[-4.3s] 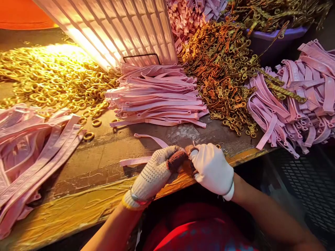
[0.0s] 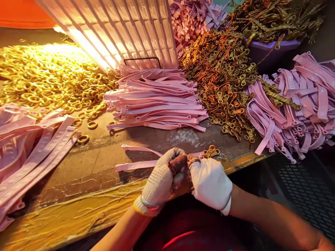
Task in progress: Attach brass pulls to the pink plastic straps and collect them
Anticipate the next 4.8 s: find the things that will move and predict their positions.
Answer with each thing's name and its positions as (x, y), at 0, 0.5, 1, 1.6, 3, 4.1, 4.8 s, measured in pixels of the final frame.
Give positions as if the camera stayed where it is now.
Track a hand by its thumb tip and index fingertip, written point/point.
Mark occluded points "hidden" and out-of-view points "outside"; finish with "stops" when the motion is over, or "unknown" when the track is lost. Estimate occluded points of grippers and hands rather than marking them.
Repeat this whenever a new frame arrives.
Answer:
pink plastic strap: hidden hidden hidden (164, 168) hidden (170, 161) (138, 168)
brass pull: (189, 160) (199, 156) (205, 154) (181, 195) (188, 169) (202, 164) (204, 156)
left hand: (189, 156)/(183, 166) (202, 116)/(203, 113) unknown
right hand: (195, 173)/(195, 171) (204, 164)/(198, 165) (205, 156)/(194, 159) (185, 200)/(179, 201) (202, 179)/(195, 176) (206, 165)/(206, 161) (221, 131)/(216, 128)

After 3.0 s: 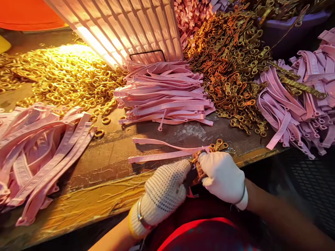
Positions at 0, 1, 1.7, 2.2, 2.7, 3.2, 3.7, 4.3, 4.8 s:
pink plastic strap: hidden (177, 154) (147, 160) (147, 160) (147, 160) hidden hidden hidden hidden
brass pull: (195, 162) (208, 157) (210, 150) hidden hidden hidden hidden hidden hidden
brass pull: hidden hidden hidden hidden (202, 158) (211, 144) (195, 155) (196, 150) (194, 152)
left hand: (192, 172)/(192, 175) (155, 158)/(159, 154) (189, 161)/(193, 148) (203, 168)/(200, 181) (201, 164)/(196, 160) (210, 117)/(210, 125) (210, 107)/(210, 108) (194, 147)/(186, 164) (187, 161)/(188, 167)
right hand: (209, 172)/(202, 168) (213, 159)/(213, 154) (228, 124)/(223, 121) (201, 165)/(196, 165) (206, 169)/(201, 167) (207, 153)/(201, 150) (199, 160)/(196, 152) (208, 165)/(200, 155) (202, 154)/(204, 157)

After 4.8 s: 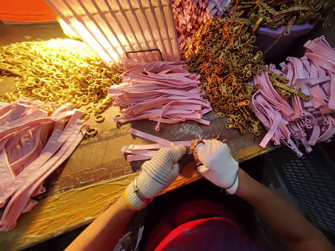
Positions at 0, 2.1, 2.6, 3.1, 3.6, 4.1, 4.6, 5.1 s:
pink plastic strap: (157, 139) (119, 164) stops
pink plastic strap: hidden hidden hidden hidden hidden (179, 117) (177, 125) (175, 124)
brass pull: (192, 149) (210, 151) hidden hidden hidden hidden hidden hidden
brass pull: hidden hidden (196, 152) (203, 147) (199, 159) (197, 141) (191, 148) (190, 151)
left hand: (185, 158)/(185, 164) (187, 144)/(180, 159) (198, 156)/(190, 161) (200, 119)/(197, 126) (192, 96)/(192, 97) (191, 138)/(188, 146) (190, 158)/(191, 158) (189, 156)/(187, 163)

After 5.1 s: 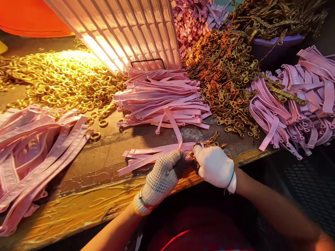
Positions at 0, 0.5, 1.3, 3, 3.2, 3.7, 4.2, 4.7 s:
pink plastic strap: (176, 128) (174, 149) hidden hidden hidden hidden hidden hidden
pink plastic strap: hidden hidden hidden hidden hidden (140, 115) (98, 124) (167, 140)
brass pull: (191, 155) (205, 150) hidden hidden hidden hidden hidden hidden
brass pull: hidden hidden hidden hidden (184, 152) (195, 157) (193, 163) (198, 150)
left hand: (189, 160)/(187, 167) (158, 155)/(152, 155) (180, 146)/(180, 131) (182, 153)/(183, 145) (171, 141)/(175, 139) (135, 116)/(138, 113) (114, 126)/(112, 122) (195, 152)/(190, 161)
right hand: (201, 161)/(197, 157) (203, 161)/(206, 157) (220, 124)/(214, 117) (190, 167)/(191, 166) (186, 160)/(187, 160) (199, 165)/(193, 161) (206, 171)/(192, 163) (209, 156)/(205, 159)

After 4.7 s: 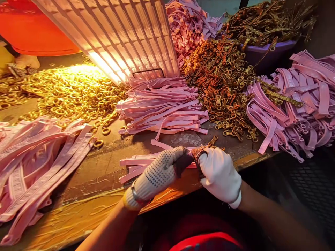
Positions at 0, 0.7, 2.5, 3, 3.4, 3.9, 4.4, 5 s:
brass pull: hidden hidden (208, 134) (192, 149) (183, 165) (192, 164) (211, 144) (197, 153)
handful of brass rings: hidden hidden (170, 170) (170, 185) (166, 193) hidden hidden hidden
left hand: (192, 157)/(188, 166) (191, 164)/(191, 170) (160, 134)/(186, 139) (182, 151)/(184, 142) (190, 166)/(194, 154) (190, 161)/(190, 153) (206, 115)/(205, 112) (194, 154)/(185, 169)
right hand: (206, 161)/(203, 164) (203, 166)/(198, 157) (216, 140)/(205, 129) (186, 156)/(184, 143) (192, 172)/(179, 159) (191, 175)/(195, 174) (209, 153)/(206, 143) (208, 167)/(201, 163)

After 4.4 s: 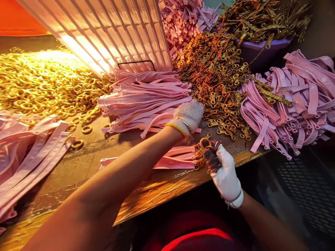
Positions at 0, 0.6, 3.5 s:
pink plastic strap: hidden (159, 147) (129, 155)
brass pull: (204, 144) (189, 153) hidden
left hand: (199, 112)/(199, 110) (185, 155)/(177, 171) (178, 148)/(175, 134)
right hand: (202, 154)/(199, 143) (201, 167)/(194, 163) (178, 165)/(162, 154)

